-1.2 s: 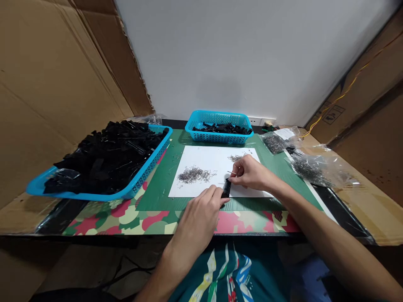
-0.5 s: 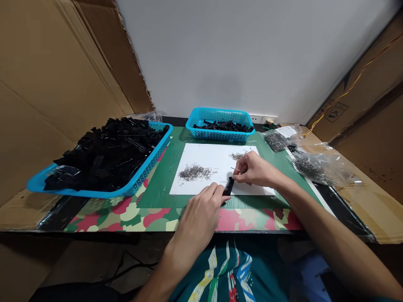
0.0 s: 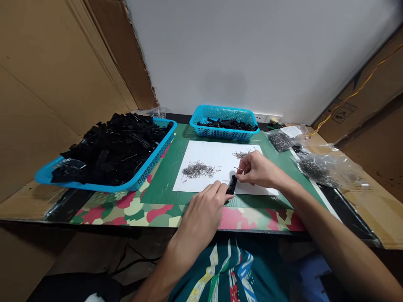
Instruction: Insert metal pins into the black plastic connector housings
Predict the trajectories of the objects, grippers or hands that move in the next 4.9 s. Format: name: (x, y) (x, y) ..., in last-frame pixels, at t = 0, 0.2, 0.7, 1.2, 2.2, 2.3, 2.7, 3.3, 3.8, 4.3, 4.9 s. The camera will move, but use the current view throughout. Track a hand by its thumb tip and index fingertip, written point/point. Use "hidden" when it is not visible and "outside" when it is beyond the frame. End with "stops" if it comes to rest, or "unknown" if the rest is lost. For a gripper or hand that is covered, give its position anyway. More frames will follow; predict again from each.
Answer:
right hand: (239, 179)/(240, 179) (241, 179)/(241, 180) (238, 179)/(239, 180) (234, 177)/(242, 184) (226, 161)/(237, 164) (226, 161)/(237, 164) (225, 164)/(237, 167) (230, 165)/(238, 169) (228, 164)/(239, 169) (239, 154)/(238, 160) (238, 175)/(239, 179)

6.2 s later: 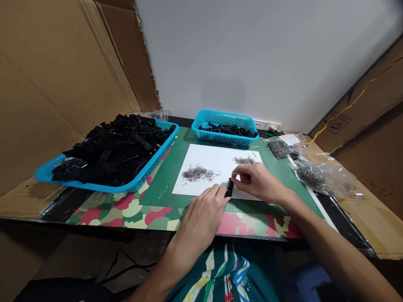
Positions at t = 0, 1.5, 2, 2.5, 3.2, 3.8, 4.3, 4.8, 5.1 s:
black plastic connector housing: (229, 189) (230, 189) (231, 188) (231, 187) (230, 188) (210, 176) (190, 169) (204, 173) (205, 173)
left hand: (225, 197)/(226, 200) (225, 199)/(225, 205) (226, 198)/(225, 202) (226, 197)/(225, 201) (225, 197)/(226, 201) (211, 180)/(210, 169) (201, 179)/(207, 186) (207, 184)/(213, 190) (211, 187)/(211, 195)
right hand: (237, 180)/(235, 183) (239, 179)/(239, 184) (245, 168)/(238, 172) (232, 165)/(236, 171) (231, 167)/(238, 175) (238, 156)/(231, 162) (219, 170)/(217, 173) (215, 192)/(217, 191) (213, 191)/(215, 189)

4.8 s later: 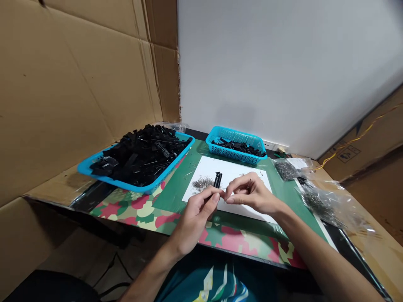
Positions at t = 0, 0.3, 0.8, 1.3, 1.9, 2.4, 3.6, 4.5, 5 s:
black plastic connector housing: (217, 183) (218, 183) (214, 182) (215, 181) (208, 178) (214, 183) (224, 196) (228, 199) (226, 202)
thin metal pin: hidden hidden hidden hidden hidden (228, 187) hidden hidden (235, 177)
left hand: (220, 193)/(223, 200) (223, 196)/(221, 204) (218, 190)/(216, 201) (222, 194)/(218, 203) (214, 187)/(215, 194) (224, 194)/(218, 177) (233, 214)/(231, 196) (222, 202)/(224, 198) (222, 205)/(228, 205)
right hand: (226, 202)/(227, 201) (225, 200)/(225, 200) (222, 194)/(221, 195) (222, 196)/(223, 197) (237, 186)/(237, 190) (234, 190)/(232, 191) (230, 217)/(231, 219) (233, 187)/(231, 189) (225, 185)/(229, 190)

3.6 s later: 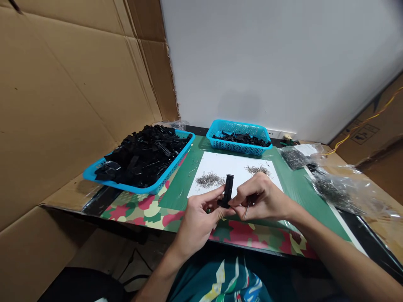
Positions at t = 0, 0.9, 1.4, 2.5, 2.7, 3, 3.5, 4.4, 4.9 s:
black plastic connector housing: (227, 191) (232, 194) (231, 197) (232, 197) (231, 198) (232, 199) (233, 187) hidden hidden
left hand: (238, 209)/(235, 191) (226, 197)/(228, 193) (227, 200)/(233, 199) (230, 200)/(232, 206) (229, 200)/(233, 206) (230, 201)/(233, 206) (227, 196)/(229, 187) (167, 161)/(170, 158) (154, 142)/(152, 139)
right hand: (235, 213)/(236, 214) (236, 181)/(234, 183) (227, 180)/(232, 185) (230, 181)/(236, 187) (229, 185)/(234, 190) (230, 186)/(233, 192) (249, 162)/(244, 167) (259, 129)/(257, 134) (271, 154)/(267, 155)

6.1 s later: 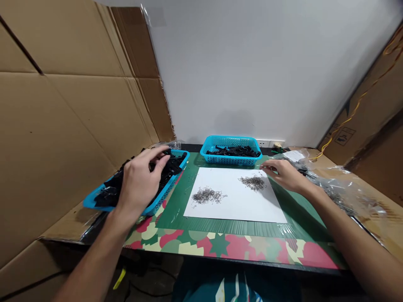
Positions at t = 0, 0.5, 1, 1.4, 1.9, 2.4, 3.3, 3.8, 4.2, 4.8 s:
black plastic connector housing: (157, 161) (230, 208) (219, 196) (223, 195) (219, 194) (214, 193) (223, 200) (237, 210) stops
left hand: (167, 157)/(169, 151) (227, 192)/(225, 198) (230, 203)/(222, 184) (234, 205)/(240, 212) (232, 204)/(230, 213) (227, 202)/(226, 210) (229, 206)/(224, 193) (240, 215)/(242, 216) (240, 213)/(242, 218) (237, 210)/(243, 216)
right hand: (263, 167)/(260, 172) (265, 183)/(267, 185) (256, 186)/(260, 186) (235, 212)/(236, 207) (231, 208)/(231, 205) (230, 203)/(228, 204) (236, 193)/(237, 196) (246, 205)/(250, 207) (245, 203)/(249, 208) (242, 202)/(250, 210)

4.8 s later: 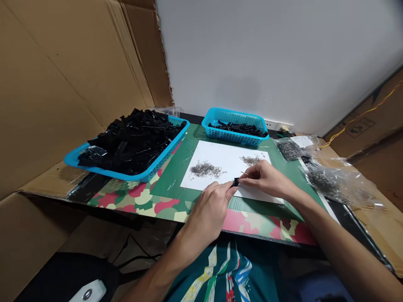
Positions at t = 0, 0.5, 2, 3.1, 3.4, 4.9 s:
black plastic connector housing: (235, 184) (236, 183) (206, 162) stops
left hand: (236, 186)/(239, 193) (234, 187)/(239, 190) (212, 172)/(220, 175) (217, 171)/(221, 176) stops
right hand: (240, 180)/(247, 188) (243, 162)/(245, 167) (227, 170)/(226, 172) (230, 170)/(230, 172) (231, 175)/(230, 169) (226, 176)/(227, 178)

